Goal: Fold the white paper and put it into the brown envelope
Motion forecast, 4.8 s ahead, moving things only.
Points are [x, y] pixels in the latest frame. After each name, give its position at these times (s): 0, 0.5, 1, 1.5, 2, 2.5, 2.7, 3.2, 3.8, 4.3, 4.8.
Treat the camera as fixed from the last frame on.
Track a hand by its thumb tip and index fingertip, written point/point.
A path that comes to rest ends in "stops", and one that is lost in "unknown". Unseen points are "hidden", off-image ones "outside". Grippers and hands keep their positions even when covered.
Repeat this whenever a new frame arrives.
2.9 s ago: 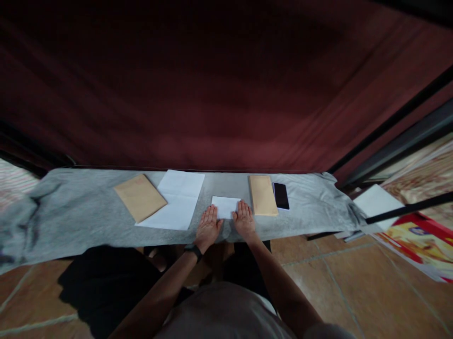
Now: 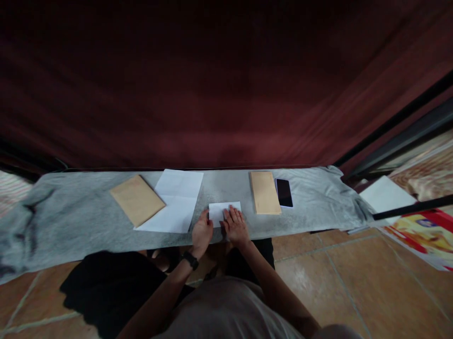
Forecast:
left hand: [209, 220]/[209, 210] [231, 219]/[226, 206] [224, 219]/[219, 206] [225, 221]/[221, 207] [219, 223]/[217, 209] [229, 222]/[230, 209] [226, 222]/[225, 209] [226, 223]/[225, 208] [227, 223]/[225, 208] [224, 222]/[221, 208] [236, 218]/[234, 206]
right hand: [224, 222]/[224, 210] [230, 221]/[228, 209] [234, 216]/[236, 205] [229, 217]/[231, 205] [232, 217]/[236, 204] [234, 218]/[238, 206] [237, 221]/[240, 208] [237, 221]/[241, 209] [237, 220]/[241, 208] [232, 219]/[237, 205] [239, 219]/[238, 207]

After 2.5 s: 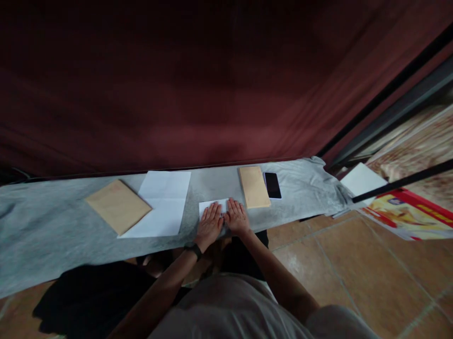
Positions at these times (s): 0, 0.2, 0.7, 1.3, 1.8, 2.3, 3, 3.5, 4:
left hand: [220, 220]/[220, 207] [217, 220]/[215, 207] [217, 221]/[215, 207] [218, 221]/[215, 206] [216, 220]/[211, 207] [227, 215]/[224, 204] [218, 221]/[219, 207] [208, 221]/[204, 208] [206, 222]/[201, 209]
right hand: [226, 215]/[228, 203] [228, 218]/[231, 205] [228, 218]/[231, 205] [228, 217]/[232, 205] [223, 216]/[227, 203] [230, 216]/[229, 204] [217, 217]/[219, 204] [224, 217]/[227, 203] [224, 207]/[222, 197]

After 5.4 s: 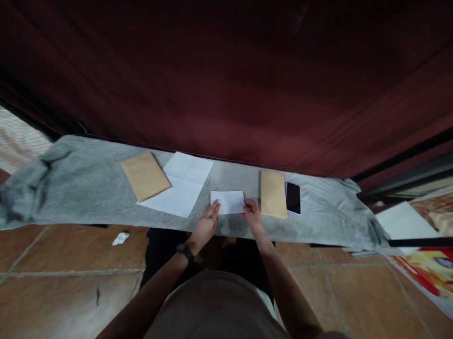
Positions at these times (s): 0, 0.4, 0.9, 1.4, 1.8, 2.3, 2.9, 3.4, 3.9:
brown envelope: [145, 177] [145, 177] [145, 177] [144, 174] [150, 180] [168, 191] [193, 209] [211, 220] [215, 223]
left hand: [215, 217]/[222, 204] [218, 220]/[221, 206] [186, 202]/[186, 192] [151, 199]/[155, 197] [157, 200]/[153, 204] [185, 210]/[189, 209] [208, 233]/[211, 203] [214, 236]/[224, 206] [218, 237]/[233, 215]
right hand: [246, 204]/[245, 199] [224, 212]/[224, 200] [229, 213]/[235, 200] [228, 213]/[234, 200] [228, 214]/[234, 200] [226, 211]/[229, 199] [221, 217]/[215, 214] [234, 218]/[228, 218] [242, 232]/[236, 234]

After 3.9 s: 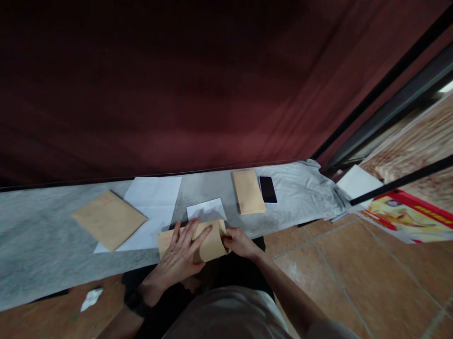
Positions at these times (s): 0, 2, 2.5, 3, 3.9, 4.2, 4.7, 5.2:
folded white paper: [206, 211] [206, 211] [206, 211] [206, 211] [209, 207] [213, 210] [216, 221] [219, 214]
brown envelope: [193, 244] [210, 248] [213, 247] [188, 242] [163, 240] [163, 239] [165, 239] [190, 231]
left hand: [200, 257]/[210, 229] [217, 265]/[234, 241] [210, 266]/[225, 240] [179, 254]/[193, 226] [163, 257]/[153, 230] [165, 255]/[153, 228] [166, 251]/[154, 227] [189, 246]/[183, 217]

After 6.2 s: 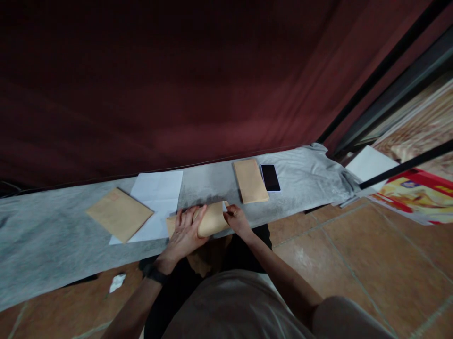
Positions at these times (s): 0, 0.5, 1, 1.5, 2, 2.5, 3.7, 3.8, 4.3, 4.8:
brown envelope: [198, 221] [200, 206] [202, 197] [204, 195] [202, 198] stops
left hand: [204, 233]/[205, 207] [205, 223]/[204, 199] [210, 213]/[207, 214] [202, 209]/[201, 205] [196, 213]/[191, 204] [208, 187]/[206, 178] [192, 227]/[204, 217] [192, 228]/[204, 218] [210, 206]/[212, 197] [212, 202]/[213, 191]

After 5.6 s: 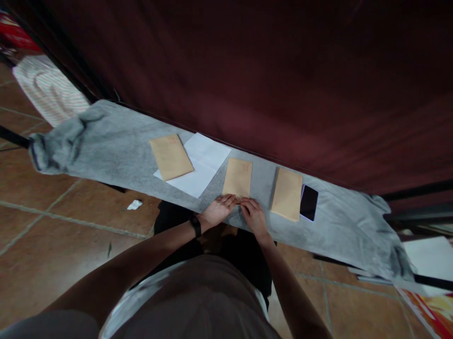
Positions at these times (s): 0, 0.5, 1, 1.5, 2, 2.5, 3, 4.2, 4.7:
left hand: [229, 209]/[239, 202] [229, 209]/[239, 204] [228, 209]/[237, 206] [229, 209]/[235, 207] [229, 209]/[237, 204] [231, 207]/[237, 204] [230, 207]/[235, 205] [247, 176]/[249, 167] [247, 181]/[252, 172]
right hand: [242, 207]/[238, 205] [243, 207]/[238, 205] [240, 209]/[236, 206] [230, 193]/[226, 185] [234, 173]/[236, 164] [234, 180]/[234, 171] [234, 198]/[232, 189] [235, 210]/[232, 201] [236, 211]/[232, 202]

